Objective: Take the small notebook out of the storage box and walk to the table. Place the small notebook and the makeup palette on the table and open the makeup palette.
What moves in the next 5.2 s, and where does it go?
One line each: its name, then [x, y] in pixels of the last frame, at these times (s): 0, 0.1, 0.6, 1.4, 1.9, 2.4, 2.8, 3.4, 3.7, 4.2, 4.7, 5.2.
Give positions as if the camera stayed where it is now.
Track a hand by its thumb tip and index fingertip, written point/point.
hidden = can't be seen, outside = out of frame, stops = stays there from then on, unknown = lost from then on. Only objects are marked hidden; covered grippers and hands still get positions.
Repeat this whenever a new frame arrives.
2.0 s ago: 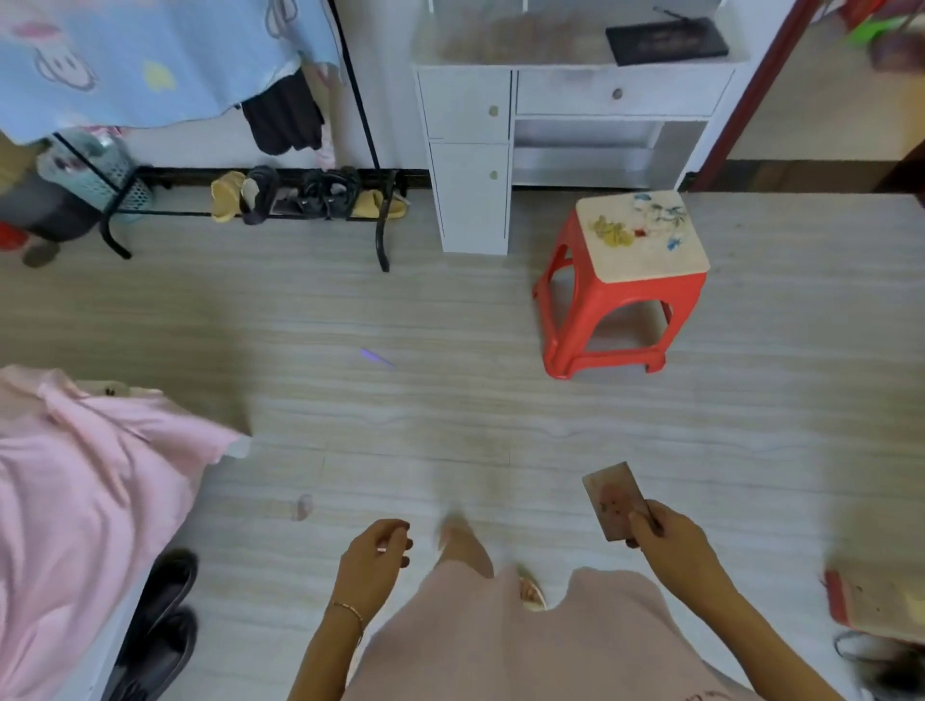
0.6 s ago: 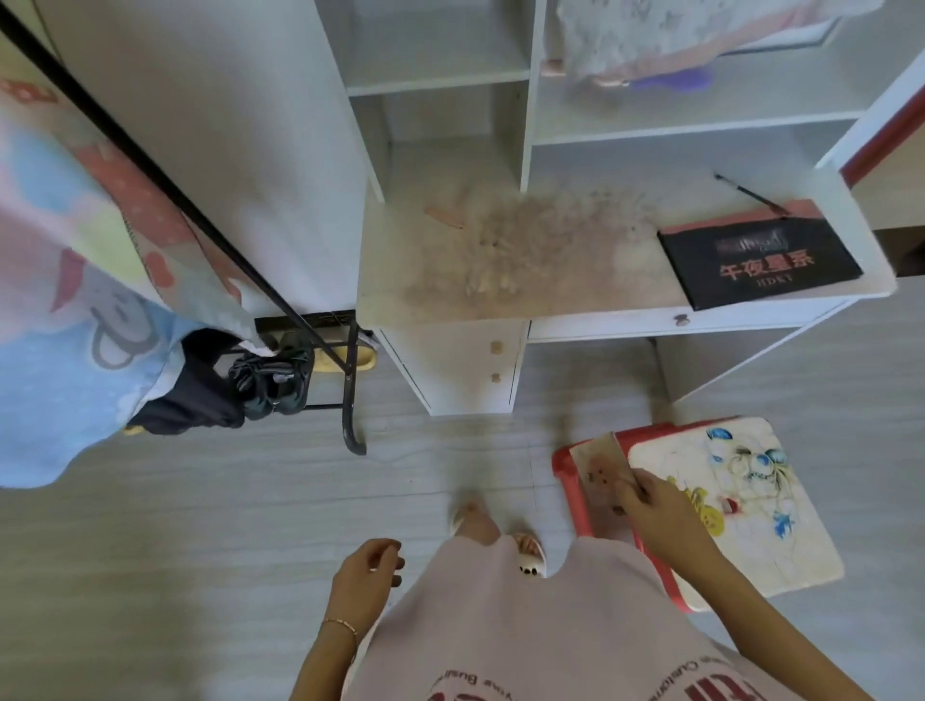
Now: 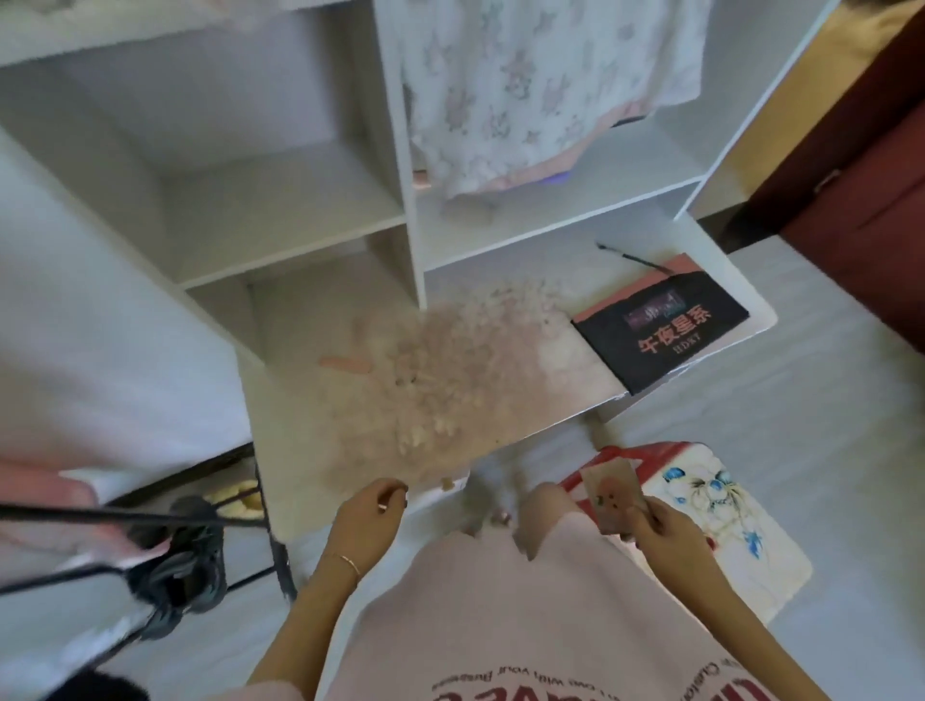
small notebook with peach cover: [614, 494] [629, 489] [630, 365] [561, 280] [560, 274] [566, 297] [496, 320] [493, 327] [497, 329] [496, 326] [506, 326] [506, 326]
thin black makeup brush: [634, 259] [634, 259] [634, 259] [634, 259] [634, 259] [634, 259] [634, 259] [620, 256] [561, 302] [544, 317] stops
left hand: [399, 491]/[412, 490] [422, 456]/[434, 454] [499, 369]/[499, 368] [524, 314]/[487, 296] [583, 302]/[539, 272] [558, 308]/[554, 292] [488, 316]/[489, 323] [483, 318]/[475, 323] [477, 321]/[482, 325] [490, 323]/[467, 315] [603, 339]/[590, 323] [595, 336]/[602, 320]
right hand: [630, 510]/[625, 531] [645, 508]/[639, 529] [640, 363]/[637, 376] [575, 279]/[578, 275] [582, 275]/[571, 265] [588, 270]/[578, 273] [575, 298]/[570, 293] [615, 255]/[606, 252] [558, 302]/[544, 300] [583, 316]/[563, 308] [663, 378]/[626, 325] [648, 361]/[631, 338]

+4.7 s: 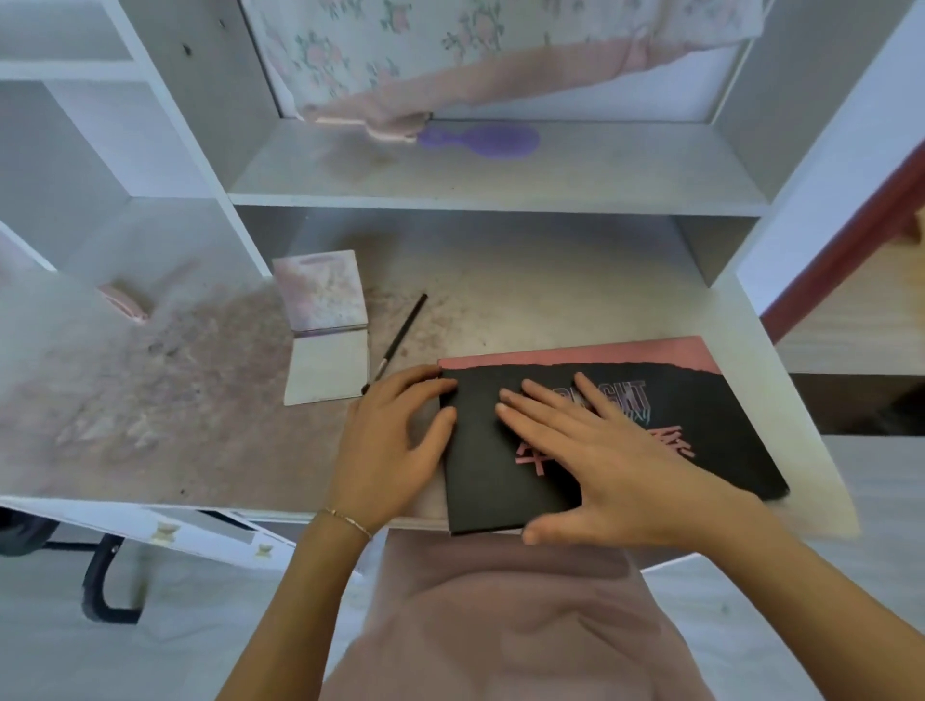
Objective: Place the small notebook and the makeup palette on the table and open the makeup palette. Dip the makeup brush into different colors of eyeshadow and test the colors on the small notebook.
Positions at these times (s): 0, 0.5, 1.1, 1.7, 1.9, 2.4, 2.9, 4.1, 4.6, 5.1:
small notebook with peach cover: [324, 330] [324, 330] [324, 330] [324, 330] [324, 330] [324, 330] [324, 330] [337, 334] [413, 349] [424, 351]
black eyeshadow palette: [600, 431] [606, 411] [612, 399] [584, 453] [576, 430] [571, 360] [586, 337] stops
thin black makeup brush: [396, 343] [396, 343] [396, 343] [396, 343] [396, 343] [396, 343] [396, 343] [466, 295] [624, 341] [556, 306]
left hand: [452, 409]/[457, 379] [443, 399]/[460, 374] [432, 281]/[459, 272] [491, 381]/[483, 319] [496, 370]/[488, 310] [479, 300]/[474, 272] [293, 320]/[293, 305] [287, 313]/[294, 311] [380, 318]/[379, 314] [396, 317]/[404, 304]
right hand: [517, 531]/[493, 398] [516, 486]/[505, 430] [500, 215]/[500, 228] [533, 402]/[542, 337] [531, 379]/[543, 318] [506, 334]/[501, 297] [464, 311]/[462, 266] [455, 295]/[459, 289] [584, 336]/[582, 329] [530, 304]/[521, 309]

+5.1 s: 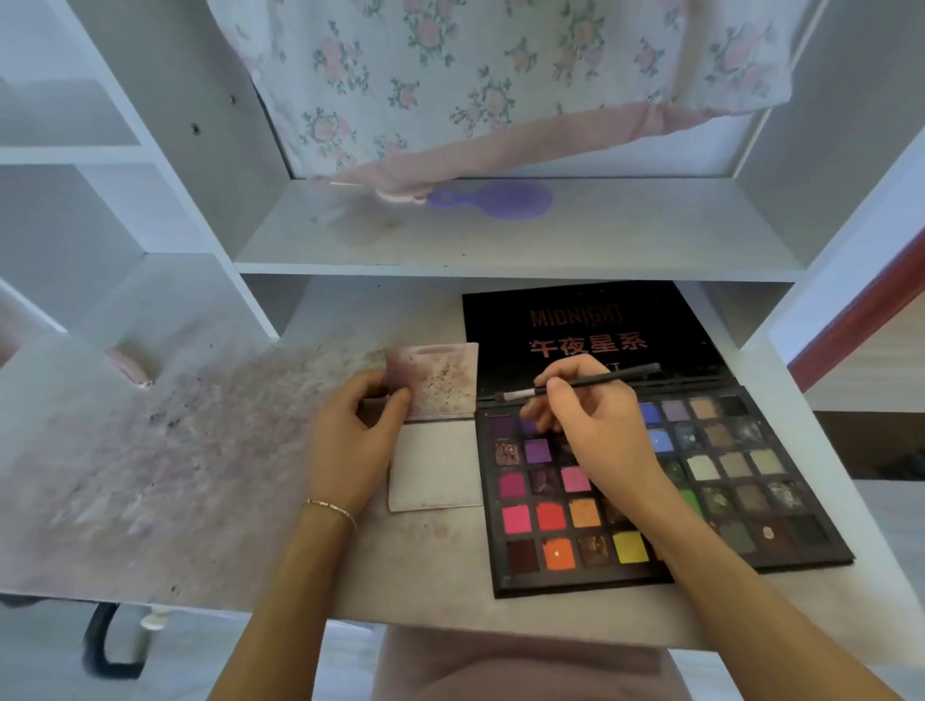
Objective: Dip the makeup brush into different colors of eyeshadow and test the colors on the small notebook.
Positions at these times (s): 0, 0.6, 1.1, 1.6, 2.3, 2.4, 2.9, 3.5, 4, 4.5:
thin black makeup brush: [575, 383] [568, 395] [563, 401] [565, 398] [462, 401] [460, 404] [456, 408] [454, 412] [454, 411] [487, 389]
left hand: [404, 388]/[412, 378] [385, 380]/[396, 373] stops
right hand: [547, 379]/[537, 388] [538, 387]/[532, 404] [531, 396]/[527, 414] [535, 392]/[529, 409] [437, 399]/[434, 407] [434, 402]/[431, 411] [432, 409]/[428, 419] [431, 413]/[428, 423] [430, 411]/[427, 421] [466, 383]/[449, 388]

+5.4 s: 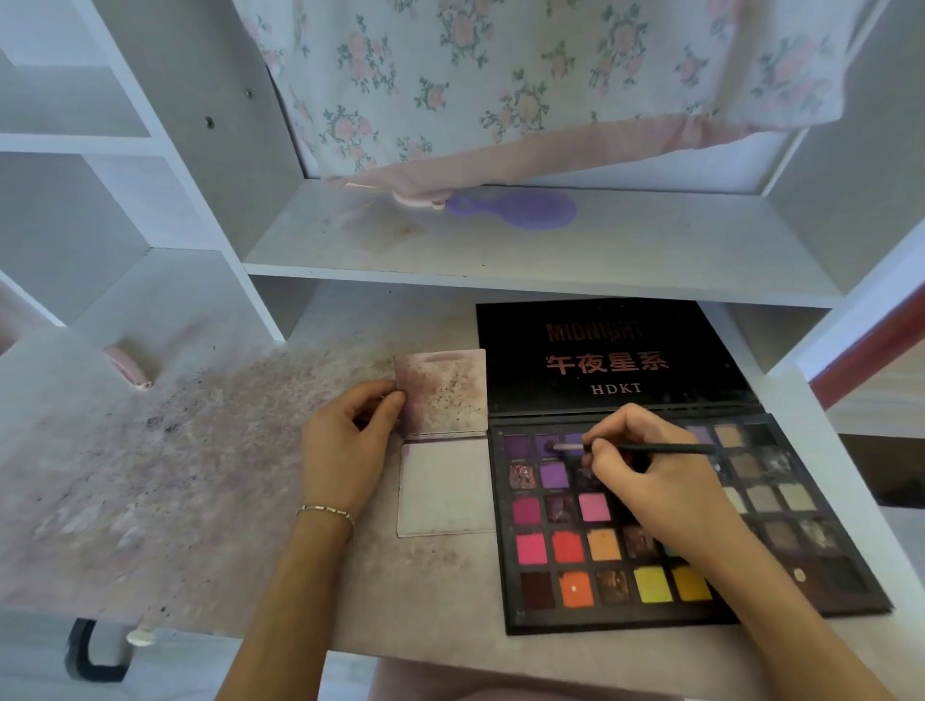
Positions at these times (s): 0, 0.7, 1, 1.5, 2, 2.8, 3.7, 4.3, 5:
thin black makeup brush: [630, 448] [633, 430] [511, 420] [482, 426] [480, 429] [481, 431] [506, 411] [679, 411] [659, 415]
right hand: [586, 441]/[582, 449] [586, 424]/[580, 428] [478, 420]/[473, 421] [459, 424]/[456, 430] [456, 427]/[455, 433] [455, 429]/[455, 435] [484, 403]/[466, 404] [632, 415]/[622, 414] [612, 422]/[608, 429]

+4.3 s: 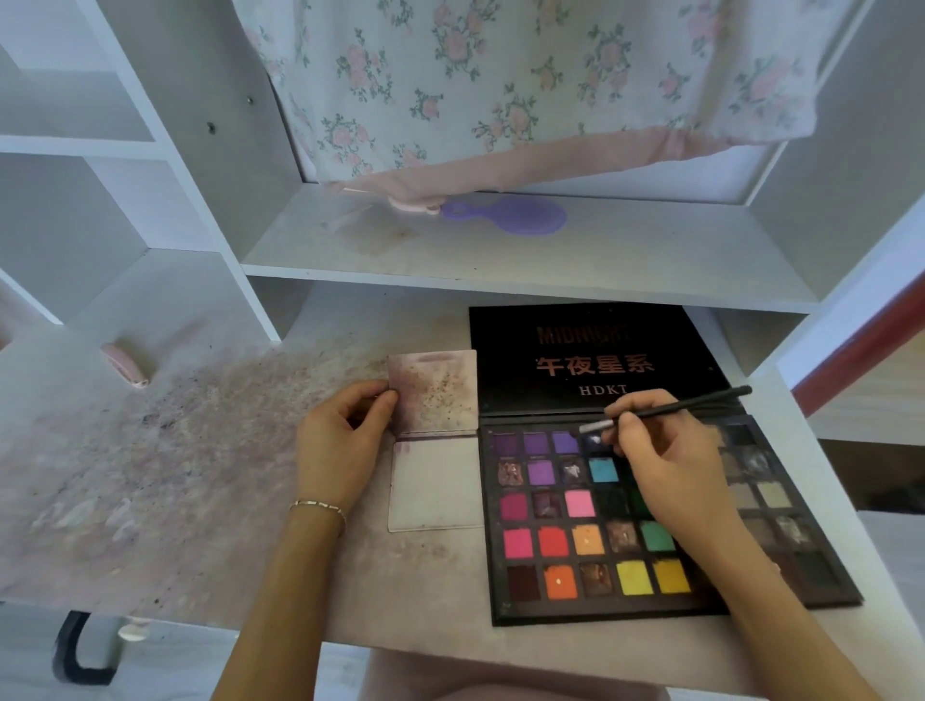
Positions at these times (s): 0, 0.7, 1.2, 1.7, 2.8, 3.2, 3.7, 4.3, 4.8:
thin black makeup brush: [661, 411] [642, 414] [619, 403] [486, 416] [476, 423] [477, 426] [476, 428] [496, 409] [675, 414]
right hand: [617, 414]/[606, 413] [598, 421]/[593, 427] [572, 410]/[576, 407] [457, 420]/[454, 423] [450, 426]/[445, 428] [449, 429]/[444, 432] [448, 429]/[442, 434] [465, 409]/[449, 403] [622, 411]/[614, 408]

